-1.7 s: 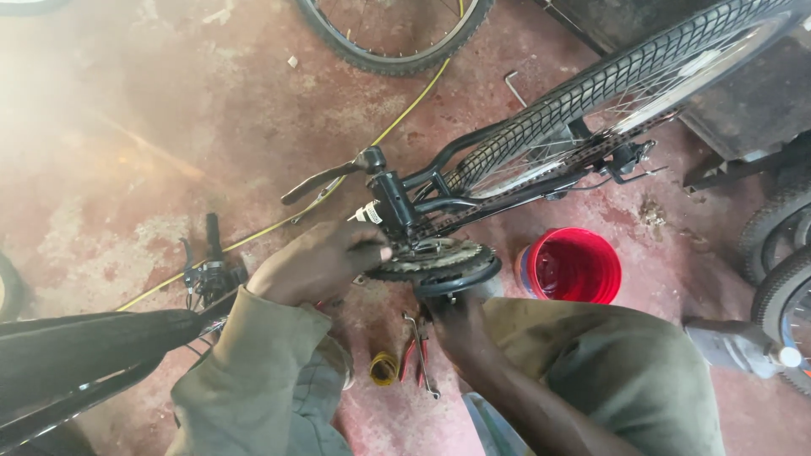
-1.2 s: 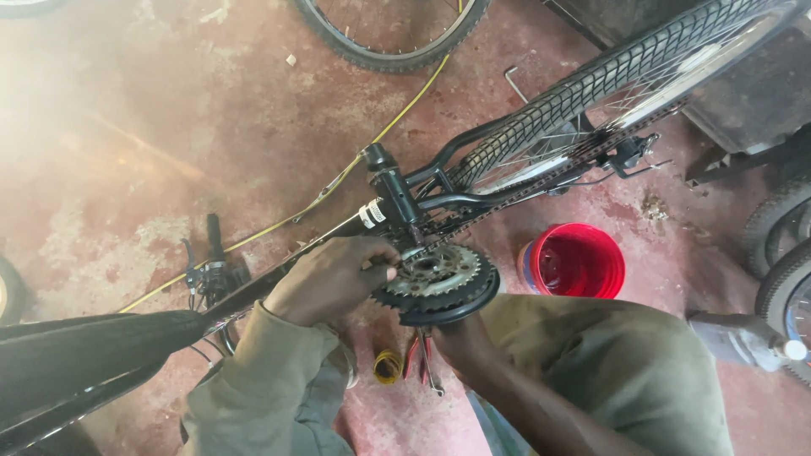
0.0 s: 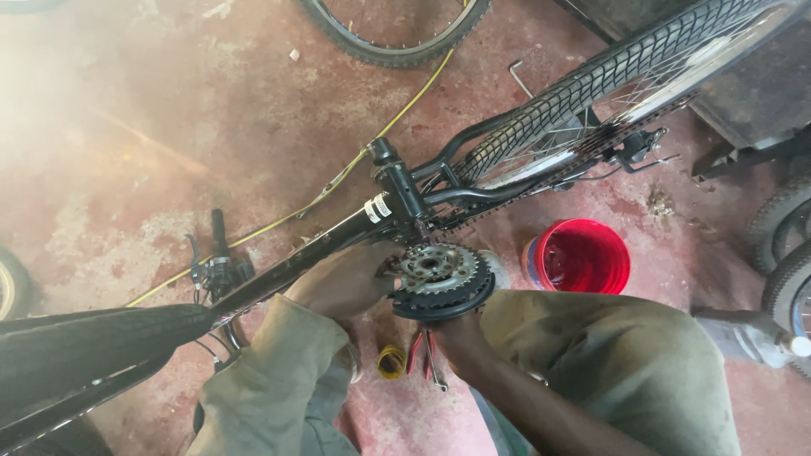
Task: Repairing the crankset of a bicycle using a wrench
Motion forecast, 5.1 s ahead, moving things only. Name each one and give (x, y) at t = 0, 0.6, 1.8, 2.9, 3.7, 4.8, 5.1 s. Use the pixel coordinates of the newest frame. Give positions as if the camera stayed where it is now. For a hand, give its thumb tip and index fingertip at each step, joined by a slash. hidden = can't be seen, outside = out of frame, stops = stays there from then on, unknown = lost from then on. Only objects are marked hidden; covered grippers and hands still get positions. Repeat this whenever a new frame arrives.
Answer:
crankset with chainrings and black crank arm: (438, 279) (435, 278) (432, 277) (446, 270) (454, 274) (420, 295) (423, 287)
bicycle chain: (501, 205) (502, 212) (504, 214) (513, 215) (511, 209) (514, 218) (553, 227)
left hand: (405, 271)/(400, 262) (413, 277)/(398, 261) (426, 289)/(409, 263) (425, 258)/(417, 254) (401, 261)/(409, 270) (382, 274)/(386, 282) (344, 359)/(384, 312)
right hand: (457, 285)/(457, 284) (455, 289)/(455, 285) (454, 290)/(453, 282) (432, 278)/(431, 263) (439, 279)/(444, 307) (404, 313)/(400, 320) (423, 310)/(441, 339)

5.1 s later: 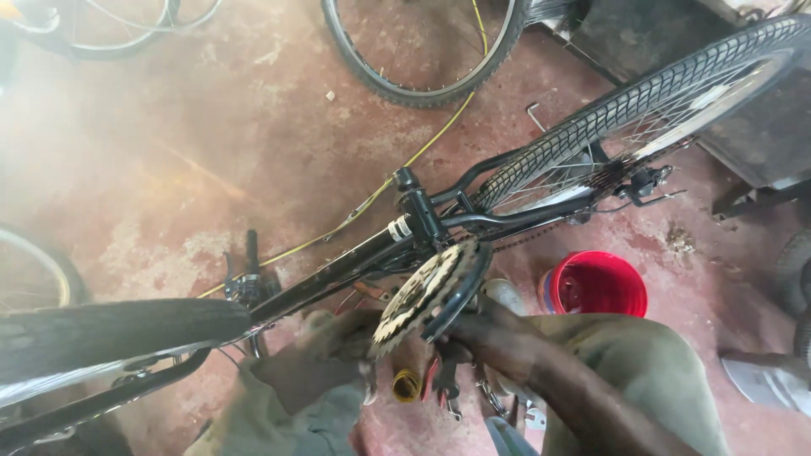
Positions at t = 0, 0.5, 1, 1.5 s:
crankset with chainrings and black crank arm: (431, 295) (454, 258) (410, 237) (445, 223)
left hand: (358, 359)/(395, 318) (442, 315)/(427, 287) (412, 288)/(386, 270) (421, 282)/(379, 265)
right hand: (430, 316)/(446, 344) (470, 267)/(463, 302) (460, 260)/(453, 297) (451, 258)/(463, 259)

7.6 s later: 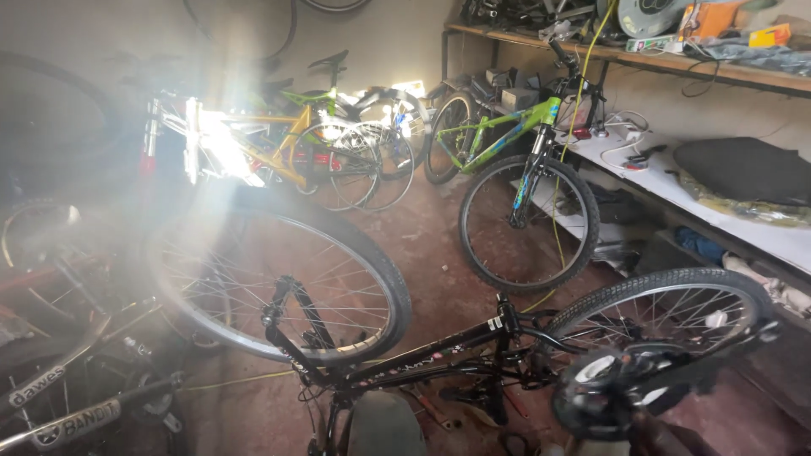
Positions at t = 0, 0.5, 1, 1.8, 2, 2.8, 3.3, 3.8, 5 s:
crankset with chainrings and black crank arm: hidden (568, 409) (572, 404) (547, 430) outside (522, 432) (566, 414) (538, 429) (537, 393)
silver open-ended wrench: hidden outside outside outside outside (353, 448) (268, 446) (322, 449) (344, 442)

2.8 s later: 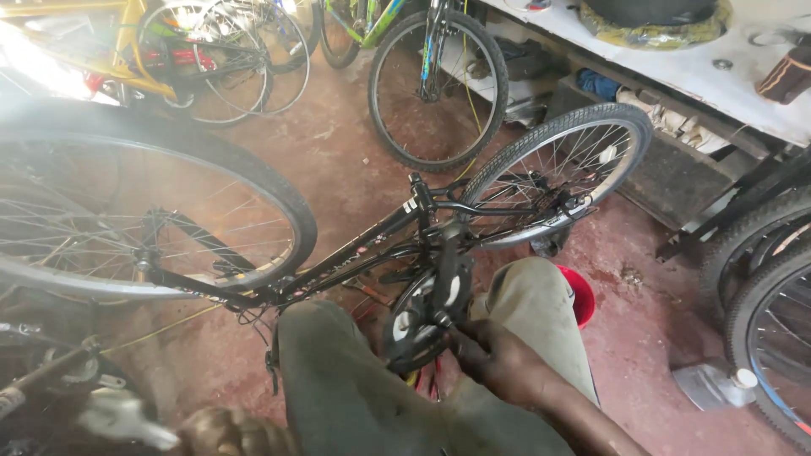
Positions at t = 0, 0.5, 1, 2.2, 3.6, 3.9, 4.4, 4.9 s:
crankset with chainrings and black crank arm: (428, 310) (469, 282) (445, 303) (439, 271) (430, 307) (418, 303) (418, 291) (402, 280)
silver open-ended wrench: (137, 427) (132, 413) (190, 401) (229, 380) (361, 333) (372, 370) hidden hidden
left hand: (175, 407)/(224, 438) (152, 405)/(187, 370) (188, 396)/(251, 365) (233, 398)/(283, 365) (377, 345)/(386, 320) (383, 347)/(391, 348) (440, 350)/(443, 342) (446, 343)/(390, 300)
right hand: (447, 335)/(468, 365) (487, 302)/(496, 340) (463, 321)/(484, 347) (464, 299)/(471, 325) (454, 330)/(471, 352) (453, 325)/(470, 361) (450, 313)/(460, 348) (464, 338)/(456, 351)

